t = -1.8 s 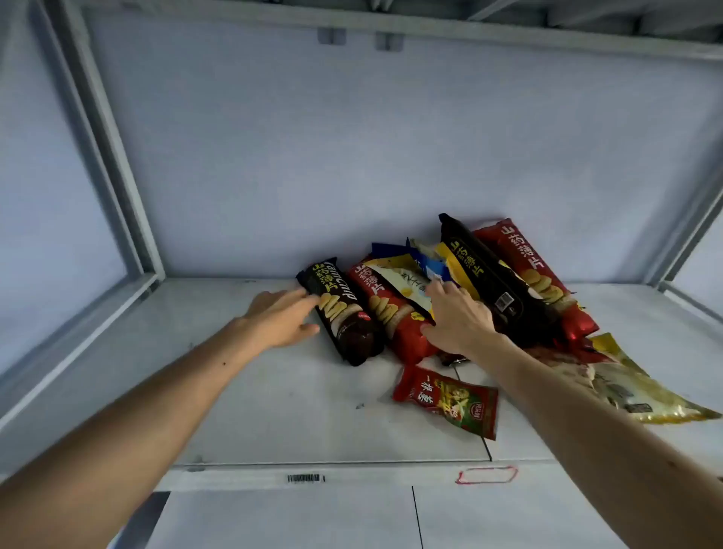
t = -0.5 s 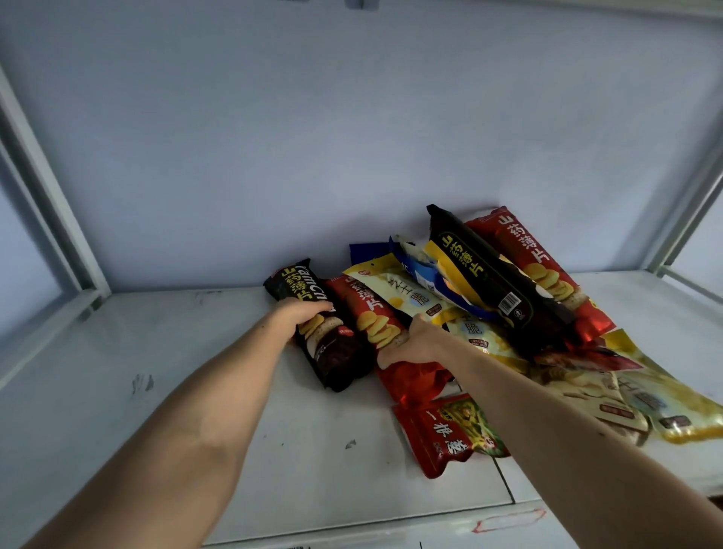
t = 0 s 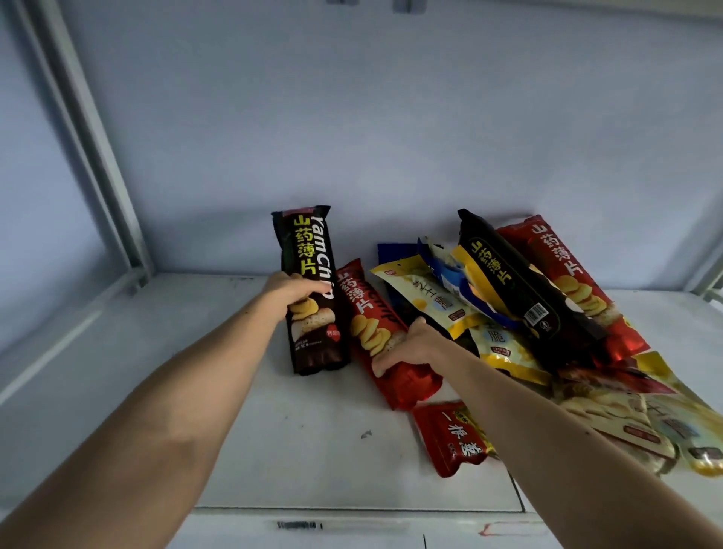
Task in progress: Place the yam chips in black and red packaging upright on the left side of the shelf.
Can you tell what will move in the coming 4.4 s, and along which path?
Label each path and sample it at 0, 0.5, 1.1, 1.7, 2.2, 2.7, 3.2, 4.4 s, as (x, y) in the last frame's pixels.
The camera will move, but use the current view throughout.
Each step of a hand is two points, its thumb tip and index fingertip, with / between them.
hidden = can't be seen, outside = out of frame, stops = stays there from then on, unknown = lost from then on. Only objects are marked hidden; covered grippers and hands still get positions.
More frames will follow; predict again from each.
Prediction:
black yam chip bag: (311, 290) (217, 248) (167, 222) (146, 223) (135, 218) stops
red yam chip bag: (382, 335) (315, 277) (252, 257) (216, 242) (228, 243) stops
left hand: (331, 288)/(307, 287) (237, 282)/(198, 251) (191, 264)/(159, 231) (176, 289)/(149, 263) (176, 323)/(161, 308) (339, 360)/(314, 345) (514, 300)/(494, 283) (585, 298)/(529, 300)
right hand: (375, 369)/(412, 325) (314, 342)/(350, 310) (237, 326)/(288, 298) (232, 334)/(268, 304) (309, 350)/(328, 314) (485, 386)/(486, 346) (630, 355)/(626, 326) (591, 319)/(593, 291)

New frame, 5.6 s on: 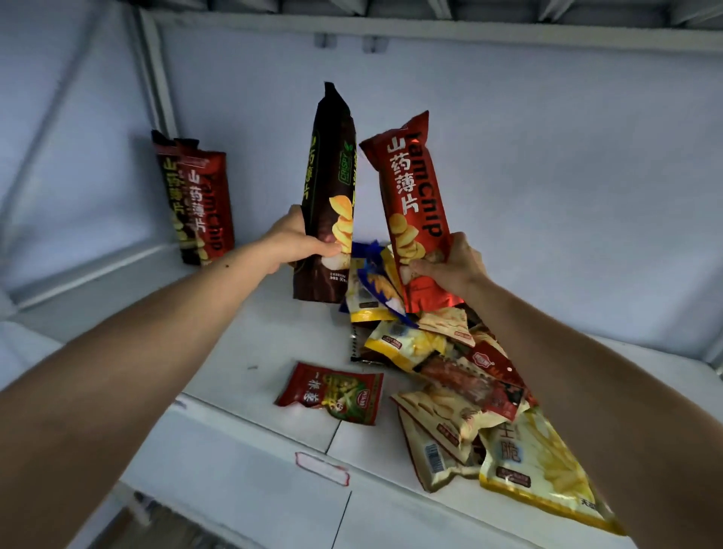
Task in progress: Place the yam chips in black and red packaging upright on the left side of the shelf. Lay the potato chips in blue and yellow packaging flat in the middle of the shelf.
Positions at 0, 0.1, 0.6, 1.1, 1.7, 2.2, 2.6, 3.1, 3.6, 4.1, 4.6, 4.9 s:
black yam chip bag: (328, 198) (288, 192) (152, 212) (112, 215) (115, 213) (122, 259) stops
red yam chip bag: (411, 213) (375, 205) (218, 230) (153, 224) (169, 216) (168, 227) stops
blue potato chip bag: (382, 285) (382, 285) (382, 285) (382, 285) (382, 285) (382, 285) (382, 285) (382, 285) (384, 288) (377, 293) (339, 297) (335, 297)
yellow cheese crisp bag: (404, 274) (404, 274) (404, 274) (404, 274) (404, 274) (404, 274) (404, 274) (404, 274) (404, 274) (396, 271) (376, 289) (373, 289)
left hand: (343, 252)/(324, 220) (303, 249)/(286, 217) (154, 272)/(146, 237) (113, 273)/(97, 237) (106, 285)/(103, 252) (117, 305)/(99, 303) (206, 318)/(196, 311) (320, 281)/(314, 271) (378, 262)/(365, 275) (372, 284)/(369, 272) (337, 276)/(333, 284) (329, 273)/(332, 280)
right hand: (409, 260)/(441, 243) (374, 253)/(407, 236) (218, 278)/(257, 260) (157, 280)/(200, 257) (163, 297)/(208, 265) (189, 328)/(219, 294) (277, 360)/(299, 323) (379, 316)/(396, 299) (394, 297)/(411, 291) (404, 291)/(409, 286) (369, 289)/(399, 299) (364, 299)/(413, 297)

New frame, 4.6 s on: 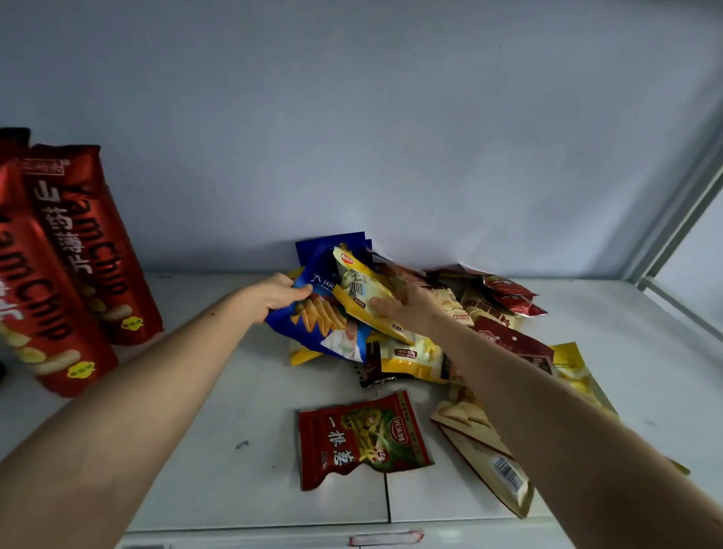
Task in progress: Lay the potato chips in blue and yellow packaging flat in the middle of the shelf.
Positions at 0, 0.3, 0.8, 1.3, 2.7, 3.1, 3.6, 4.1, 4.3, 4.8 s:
blue potato chip bag: (317, 314) (314, 314) (285, 296) (202, 332) (182, 283) stops
yellow cheese crisp bag: (367, 294) (359, 294) (328, 276) (240, 290) (243, 270) stops
yellow cheese crisp bag: (303, 350) (303, 350) (303, 350) (303, 350) (315, 303) (321, 312) (310, 303) (176, 327) (175, 350) (176, 365)
blue potato chip bag: (325, 247) (325, 247) (325, 247) (325, 247) (325, 247) (341, 265) (343, 236) (262, 300) (258, 316) (271, 333)
left hand: (312, 290)/(310, 301) (301, 288)/(306, 296) (257, 276)/(266, 281) (188, 311)/(160, 311) (333, 318)/(285, 310) (336, 332)/(279, 304) (315, 327)/(278, 274) (190, 351)/(147, 291) (180, 371)/(158, 316) (316, 304)/(289, 265)
right hand: (363, 298)/(390, 297) (353, 310)/(400, 290) (329, 288)/(361, 262) (259, 297)/(272, 267) (361, 285)/(381, 286) (363, 289)/(379, 290) (371, 263)/(375, 267) (303, 305)/(300, 302) (284, 324)/(291, 328) (359, 290)/(362, 289)

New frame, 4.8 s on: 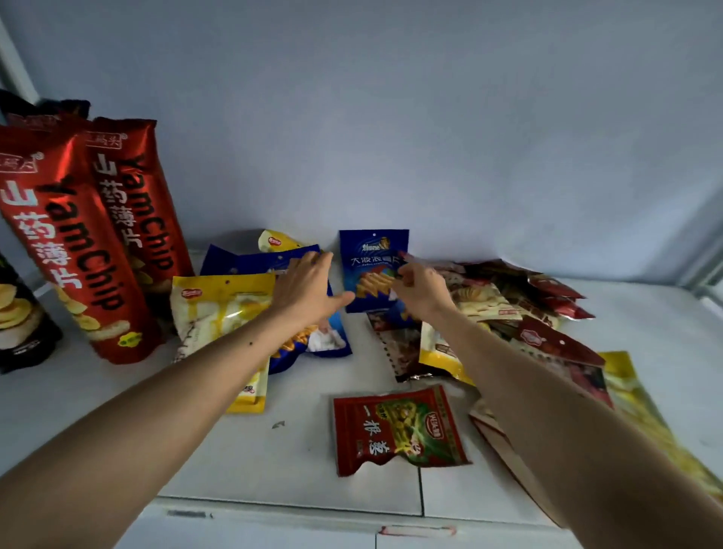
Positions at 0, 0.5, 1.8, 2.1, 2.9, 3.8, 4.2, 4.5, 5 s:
yellow cheese crisp bag: (444, 351) (472, 339) (358, 271) (315, 307) stops
beige and maroon chip bag: (483, 301) (464, 298) (449, 291) (446, 302) (591, 299) outside stops
small red clear snack packet: (571, 371) (571, 371) (571, 371) (571, 371) (571, 371) (625, 391) (593, 406) (561, 443) (506, 436)
beige and maroon chip bag: (542, 353) (542, 353) (542, 353) (542, 353) (542, 353) (594, 404) (574, 405) (581, 386) (616, 366)
left hand: (354, 292)/(328, 250) (460, 324)/(427, 329) (349, 278)/(318, 250) (296, 312)/(296, 282) (486, 312)/(457, 305) (580, 395)/(523, 364) (561, 415)/(495, 376) (534, 425)/(482, 395) (481, 454)/(458, 355)
right hand: (397, 279)/(400, 279) (478, 304)/(508, 292) (484, 294)/(483, 292) (480, 301)/(479, 298) (647, 312)/(642, 310) (614, 350)/(615, 362) (563, 364)/(582, 361) (565, 336)/(566, 330) (579, 339)/(582, 345)

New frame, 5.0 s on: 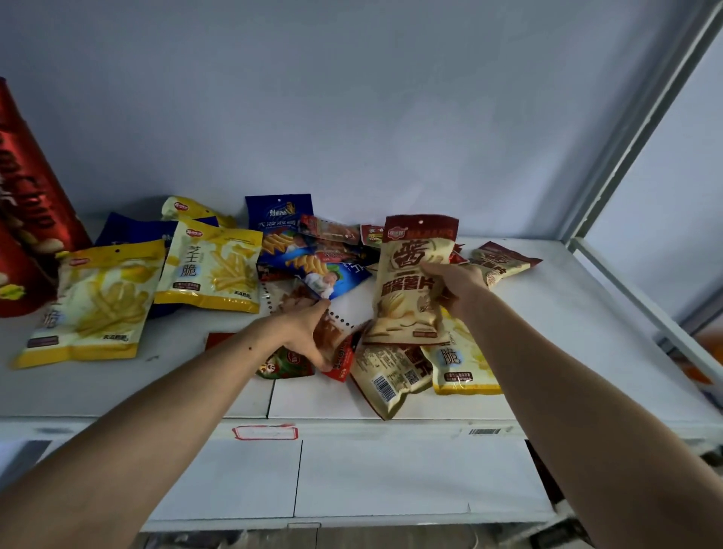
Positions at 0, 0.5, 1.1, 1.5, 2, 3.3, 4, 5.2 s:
small red clear snack packet: (331, 345) (332, 349) (457, 222) (502, 260) (496, 258) stops
beige and maroon chip bag: (411, 280) (492, 248) (520, 251) (532, 276) stops
beige and maroon chip bag: (391, 374) (391, 374) (391, 374) (391, 374) (391, 374) (427, 268) (457, 283) (457, 283)
yellow cheese crisp bag: (463, 358) (463, 358) (463, 358) (463, 358) (463, 358) (533, 275) (410, 230) (160, 226)
left hand: (331, 370)/(328, 295) (333, 354)/(355, 327) (434, 211)/(438, 215) (474, 244)/(472, 245) (441, 276)/(426, 266) (440, 303)/(410, 283) (363, 267)/(356, 263) (233, 229)/(214, 208)
right hand: (416, 271)/(425, 277) (490, 242)/(499, 251) (533, 242)/(541, 247) (546, 249)/(540, 267) (484, 282)/(492, 284) (518, 291)/(570, 281) (399, 241)/(437, 234) (298, 278)/(318, 256)

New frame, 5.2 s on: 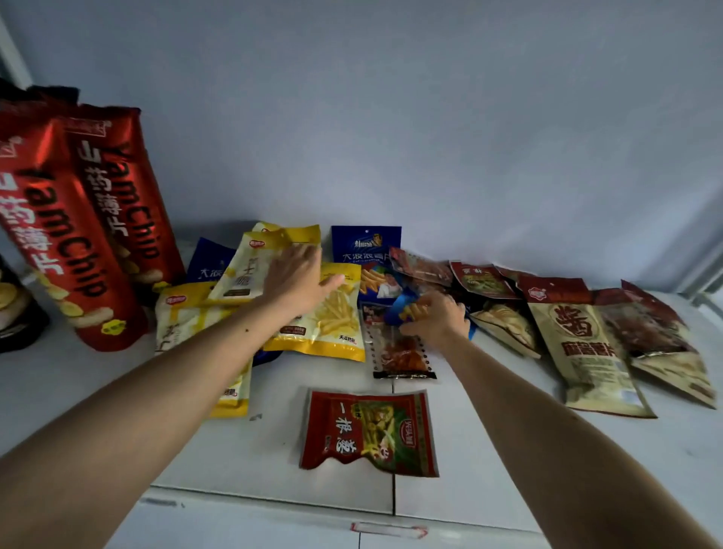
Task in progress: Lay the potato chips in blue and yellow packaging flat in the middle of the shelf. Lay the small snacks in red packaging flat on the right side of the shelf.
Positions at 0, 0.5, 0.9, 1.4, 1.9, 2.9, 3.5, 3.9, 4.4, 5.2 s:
yellow cheese crisp bag: (263, 264) (238, 296) stops
blue potato chip bag: (366, 261) (366, 261) (366, 264) (362, 268) (366, 264) (242, 264) stops
blue potato chip bag: (416, 311) (424, 333) (424, 336) (426, 335) (445, 343) (272, 201) (265, 233) stops
red and green snack bag: (369, 431) (369, 431) (369, 431) (369, 431) (369, 431) (369, 431) (369, 431) (369, 431) (431, 474) (492, 374)
small red clear snack packet: (398, 346) (398, 346) (398, 346) (398, 346) (398, 346) (398, 346) (398, 346) (398, 346) (398, 346) (435, 338)
left hand: (342, 273)/(318, 247) (365, 310)/(337, 308) (383, 289)/(349, 282) (377, 295)/(343, 280) (357, 269)/(348, 249) (215, 271)/(209, 275) (252, 262)/(225, 254) (358, 361)/(326, 323) (435, 504)/(401, 455) (446, 369)/(431, 353)
right hand: (401, 328)/(419, 302) (426, 353)/(429, 346) (423, 314)/(459, 335) (412, 328)/(469, 333) (436, 342)/(458, 351) (261, 216)/(285, 221) (323, 248)/(325, 249) (385, 387)/(402, 381) (434, 475)/(454, 441) (516, 350)/(512, 340)

